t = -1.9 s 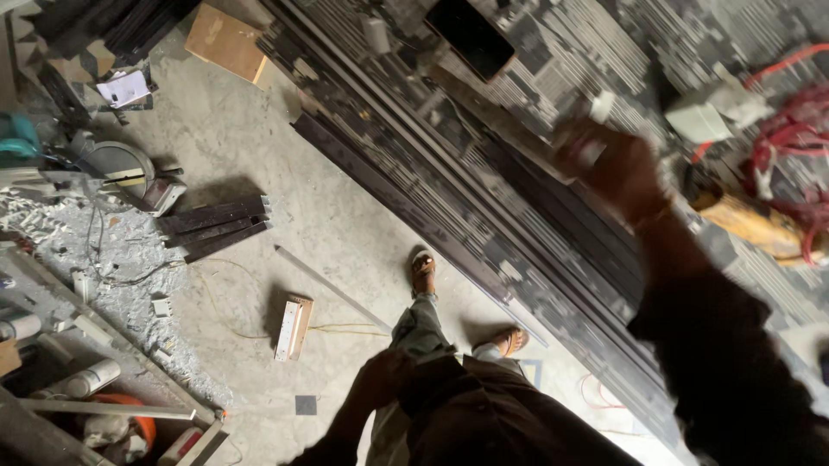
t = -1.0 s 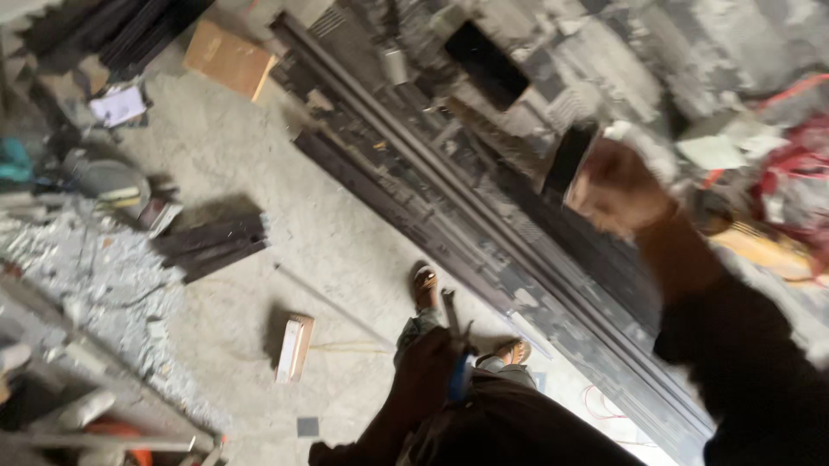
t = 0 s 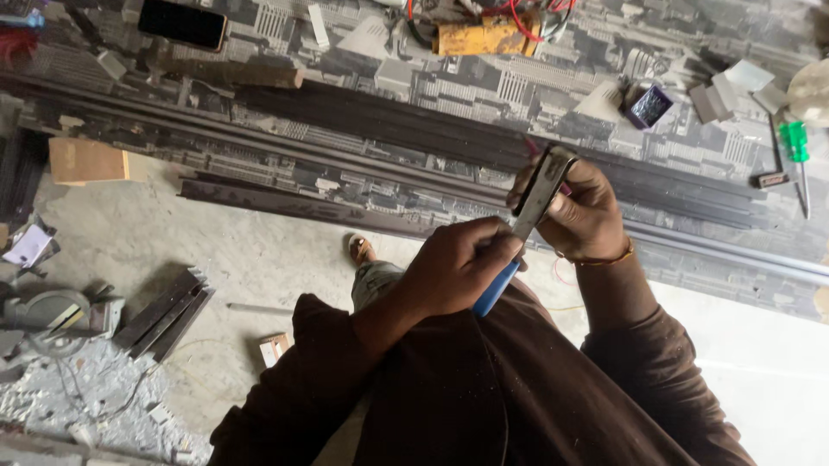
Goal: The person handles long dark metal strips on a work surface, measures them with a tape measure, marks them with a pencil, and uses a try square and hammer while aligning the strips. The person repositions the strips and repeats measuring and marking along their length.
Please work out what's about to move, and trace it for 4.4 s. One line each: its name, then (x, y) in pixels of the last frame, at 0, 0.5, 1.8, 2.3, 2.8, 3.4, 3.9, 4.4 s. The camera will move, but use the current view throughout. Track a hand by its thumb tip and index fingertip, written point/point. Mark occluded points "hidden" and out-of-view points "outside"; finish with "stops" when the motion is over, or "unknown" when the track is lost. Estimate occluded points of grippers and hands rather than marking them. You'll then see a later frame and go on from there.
blue and white tape measure: (495, 289) (495, 290) (439, 254) (433, 224) (429, 201) (434, 200) stops
pink pencil: (536, 153) (530, 146) (469, 233) (568, 230) (638, 228) hidden hidden hidden
short metal channel piece: (541, 181) (541, 176) (564, 114) hidden hidden hidden hidden hidden
long dark metal strip: (402, 175) (402, 175) (402, 175) (422, 200) (436, 204) stops
left hand: (518, 244)/(520, 249) (509, 234)/(490, 239) (436, 250)/(428, 246) (405, 197)/(400, 186) (439, 196)/(433, 190) stops
right hand: (553, 202)/(540, 169) (550, 196)/(537, 170) (469, 262)/(470, 241) (651, 269)/(653, 266) (635, 261)/(635, 256) (627, 254)/(623, 249) (627, 253)/(622, 249) (624, 247)/(622, 245)

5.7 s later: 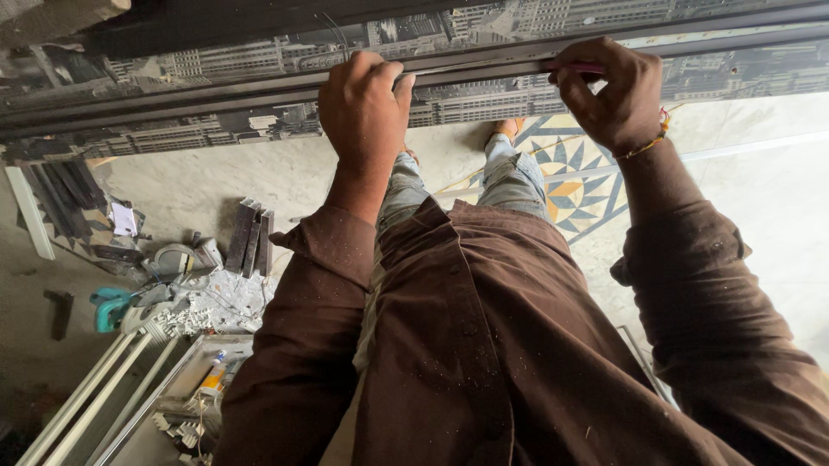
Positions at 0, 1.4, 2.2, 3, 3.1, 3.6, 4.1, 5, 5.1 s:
blue and white tape measure: (405, 76) (405, 77) (408, 78) (410, 78) (409, 77) (410, 78) (411, 116) outside outside
pink pencil: (583, 69) (580, 71) (542, 83) (512, 84) (512, 83) (514, 86) (504, 160) (560, 144) (572, 145)
left hand: (412, 79)/(396, 72) (410, 80)/(394, 72) (414, 82)/(396, 73) (415, 84)/(399, 77) (415, 84)/(399, 77) (414, 84)/(398, 77) (422, 122)/(407, 115) outside outside
right hand: (571, 63)/(564, 67) (570, 66)/(557, 66) (532, 77)/(520, 74) (502, 80)/(491, 72) (502, 79)/(491, 71) (502, 81)/(494, 74) (515, 164)/(499, 156) (569, 161)/(561, 140) (584, 163)/(575, 143)

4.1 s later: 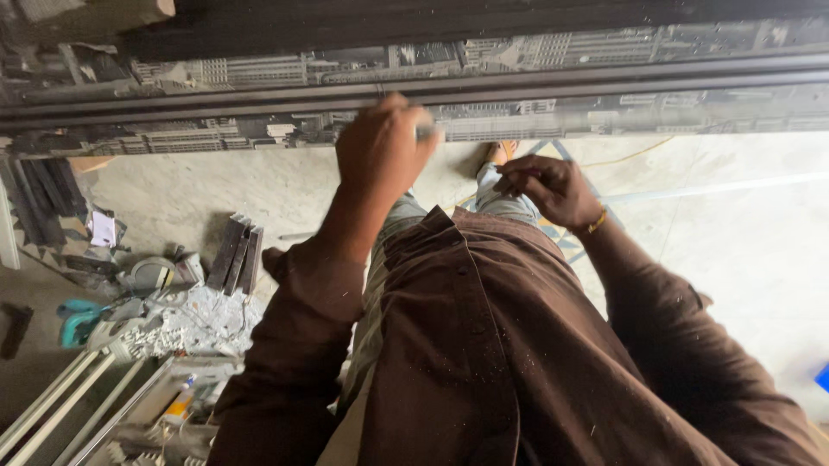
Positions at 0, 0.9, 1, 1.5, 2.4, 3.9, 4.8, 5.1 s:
blue and white tape measure: (424, 129) outside outside outside stops
pink pencil: (508, 172) (557, 160) (568, 161) (462, 39) (362, 43) (334, 53) (692, 242) (637, 320)
long dark metal strip: (440, 92) (440, 92) (440, 92) (440, 92) (261, 81) (340, 88) (687, 82) (687, 82)
left hand: (435, 134)/(421, 127) outside outside (304, 80)/(234, 51) outside outside outside outside
right hand: (518, 175)/(503, 169) (566, 176)/(558, 157) (579, 178)/(571, 160) (442, 114)/(438, 57) (360, 93)/(360, 66) (341, 109)/(327, 64) (642, 251)/(682, 232) (604, 302)/(626, 300)

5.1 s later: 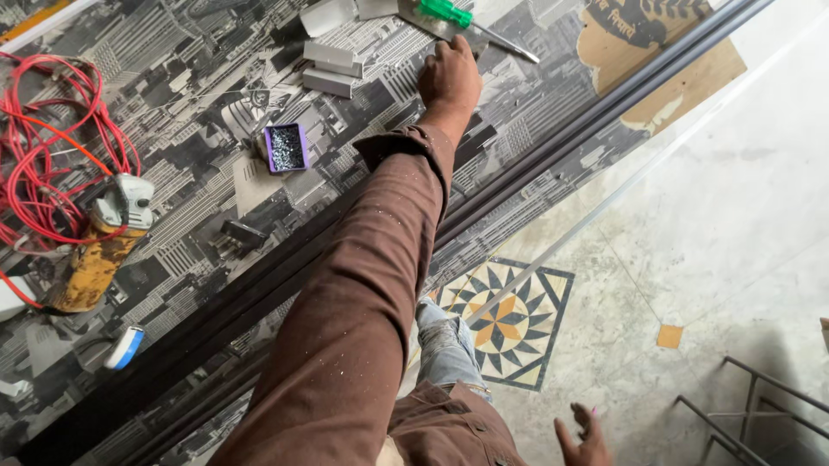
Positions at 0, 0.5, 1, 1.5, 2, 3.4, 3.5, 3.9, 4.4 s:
pink pencil: (595, 413) (490, 366) (347, 301) (325, 281) (322, 289) (266, 359) (258, 368) (250, 371) (312, 308)
metal try square: (434, 28) (410, 198) (145, 442) (212, 395) (220, 386) (224, 389) (225, 390) (227, 386) (220, 386)
long dark metal strip: (479, 207) (479, 207) (479, 207) (345, 296) (332, 310) (252, 378) stops
left hand: (470, 64)/(456, 44) (414, 258)/(411, 219) (208, 460)/(195, 443) (271, 411)/(257, 391) (277, 401)/(264, 376) (281, 392)/(263, 379) (282, 393)/(265, 379) (280, 394)/(269, 374) (274, 400)/(264, 377)
right hand: (551, 412)/(575, 394) (542, 364)/(558, 343) (351, 350)/(325, 312) (347, 315)/(336, 305) (340, 320)/(332, 311) (270, 360)/(273, 356) (265, 375)/(265, 370) (262, 375)/(252, 373) (325, 318)/(309, 316)

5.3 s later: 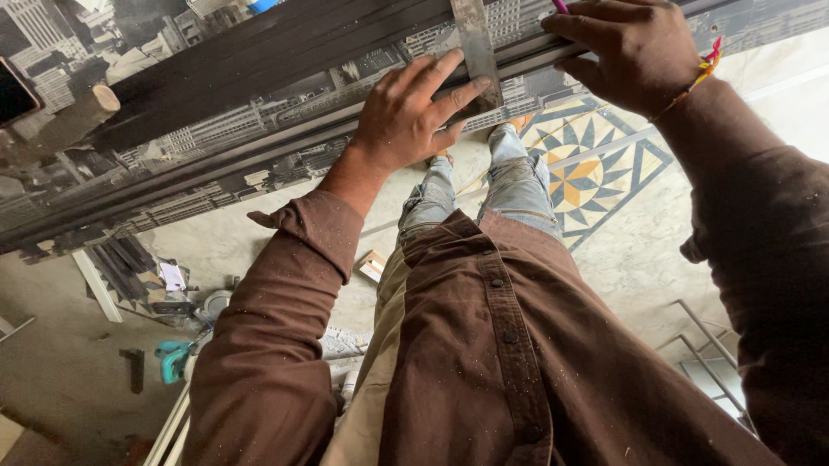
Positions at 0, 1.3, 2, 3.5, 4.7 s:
pink pencil: (560, 6) (553, 145) (623, 207) outside outside
metal try square: (477, 54) (487, 36) outside outside outside
short metal channel piece: hidden hidden outside (326, 251) (365, 273)
long dark metal strip: (512, 60) (305, 96) stops
left hand: (459, 125)/(485, 84) (472, 120)/(499, 78) outside (342, 240)/(319, 246) (368, 267)/(376, 265)
right hand: (552, 63)/(555, 28) (567, 154)/(562, 147) (637, 209)/(637, 210) outside outside

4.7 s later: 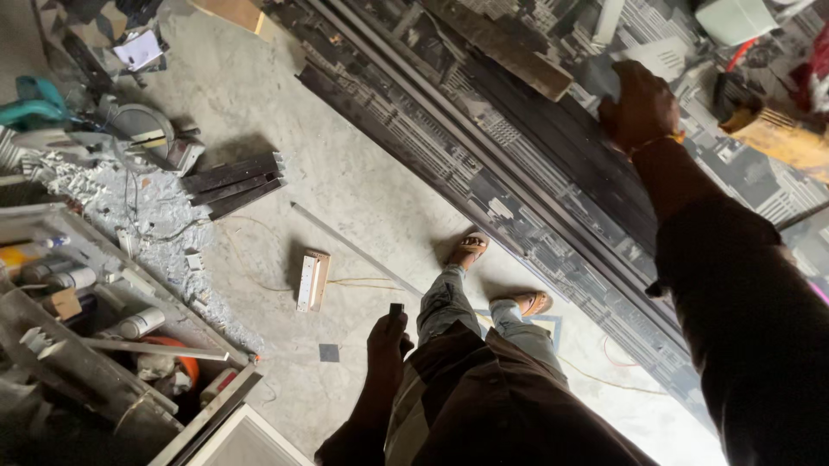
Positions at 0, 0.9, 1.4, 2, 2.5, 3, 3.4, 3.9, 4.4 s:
wooden-handled hammer: (499, 45) (478, 29) (468, 20) (528, 187) (591, 352) (694, 387) (703, 395) (700, 399) (690, 393)
short metal channel piece: (395, 316) (394, 395) (410, 398) (474, 298) (600, 349) (673, 434) (671, 439) (664, 439) (663, 437)
left hand: (408, 317)/(406, 318) (404, 378)/(395, 374) (417, 375)/(412, 371) (479, 304)/(482, 272) (601, 367)/(605, 348) (647, 432)/(675, 411) (644, 442)/(683, 423) (635, 444)/(682, 427) (632, 436)/(671, 421)

